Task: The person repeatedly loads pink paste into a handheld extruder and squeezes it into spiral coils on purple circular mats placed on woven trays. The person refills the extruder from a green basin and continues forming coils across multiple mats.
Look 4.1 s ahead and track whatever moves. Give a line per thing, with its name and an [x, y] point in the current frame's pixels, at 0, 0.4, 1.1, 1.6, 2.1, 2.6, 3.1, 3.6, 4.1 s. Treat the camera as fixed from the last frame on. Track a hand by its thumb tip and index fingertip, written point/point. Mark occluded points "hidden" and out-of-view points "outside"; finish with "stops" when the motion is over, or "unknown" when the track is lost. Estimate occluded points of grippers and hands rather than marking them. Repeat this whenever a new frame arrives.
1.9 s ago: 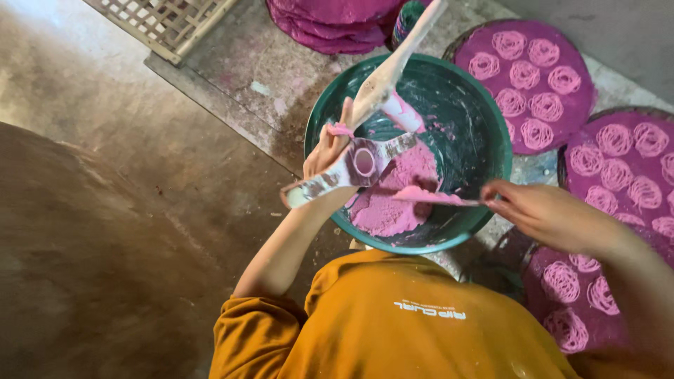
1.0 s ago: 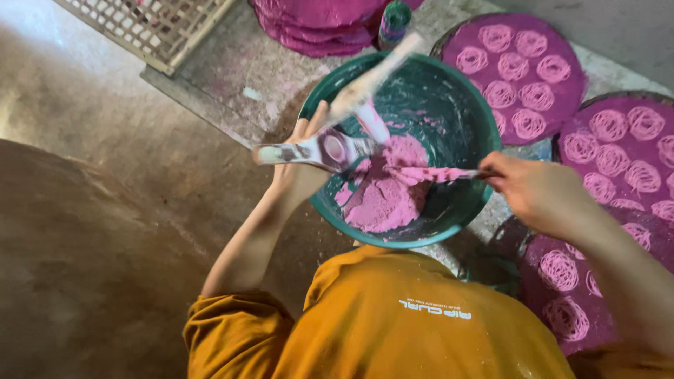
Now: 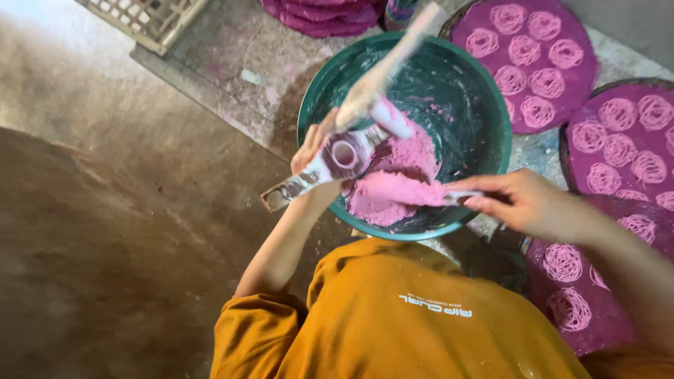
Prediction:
wooden handheld paste extruder: [350, 142] [392, 156] [353, 129] [368, 139] [356, 119] [352, 94] [340, 100] [324, 85] [481, 184]
metal paste spatula: [432, 195] [396, 171] [440, 141] [415, 158] [416, 144] [410, 133] [467, 68] [399, 114] hidden
left hand: [358, 157]/[348, 132] [402, 182]/[402, 146] [373, 148]/[367, 131] [383, 163]/[377, 132] [370, 135]/[358, 104] [360, 112]/[352, 77] [330, 143]/[333, 113] [327, 141]/[331, 115] [424, 235]/[444, 209]
right hand: [460, 205]/[435, 188] [426, 186]/[424, 178] [509, 171]/[481, 150] [453, 169]/[438, 156] [462, 164]/[447, 145] [433, 171]/[425, 143] [513, 113]/[503, 83] [441, 139]/[430, 116] [588, 188]/[588, 96]

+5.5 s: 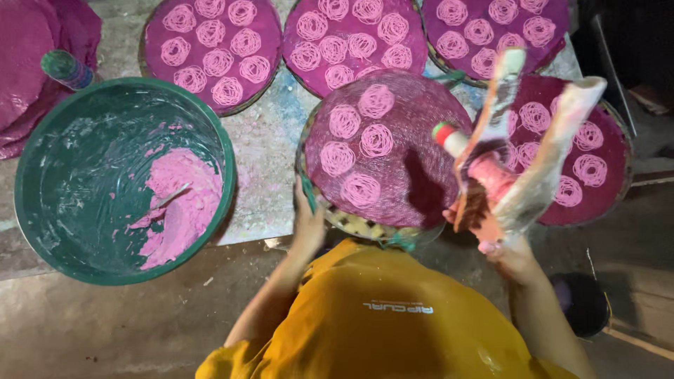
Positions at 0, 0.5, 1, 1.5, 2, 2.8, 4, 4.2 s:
wooden handheld paste extruder: [508, 177] [423, 166] [389, 176] [383, 179] [384, 171] [403, 154] [412, 159] [424, 161]
left hand: [321, 202]/[296, 175] [312, 109]/[317, 91] [301, 140]/[315, 118] [292, 132]/[303, 126] [293, 123]/[305, 116] [327, 203]/[334, 178] [337, 89]/[353, 99] [346, 94]/[361, 103]
right hand: [485, 248]/[470, 191] [462, 207]/[420, 196] [437, 184]/[415, 212] [423, 187]/[424, 228] [420, 181]/[428, 221] [437, 171]/[420, 191] [448, 176]/[449, 214] [461, 176]/[462, 213]

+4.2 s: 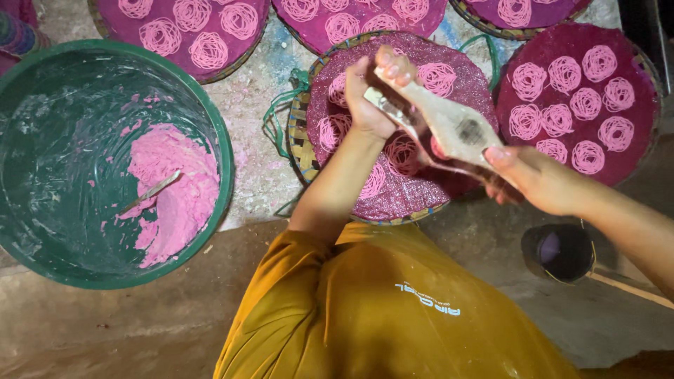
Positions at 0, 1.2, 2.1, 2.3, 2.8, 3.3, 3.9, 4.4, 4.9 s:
wooden handheld paste extruder: [453, 135] [485, 115] [483, 95] [490, 78] [513, 67] [506, 151] [508, 130] [515, 122] [539, 113]
left hand: [363, 54]/[380, 65] [393, 20]/[423, 37] [397, 7]/[418, 30] outside/[435, 10] [447, 75]/[451, 86] [424, 52]/[453, 74] [424, 40]/[444, 68] [434, 35]/[461, 55] [463, 126]/[470, 98]
right hand: [493, 150]/[488, 189] [524, 129]/[503, 167] [520, 112]/[516, 150] [529, 98]/[523, 131] [541, 98]/[526, 117] [548, 164]/[523, 199] [542, 154]/[535, 180] [554, 147]/[548, 173] [565, 144]/[557, 165]

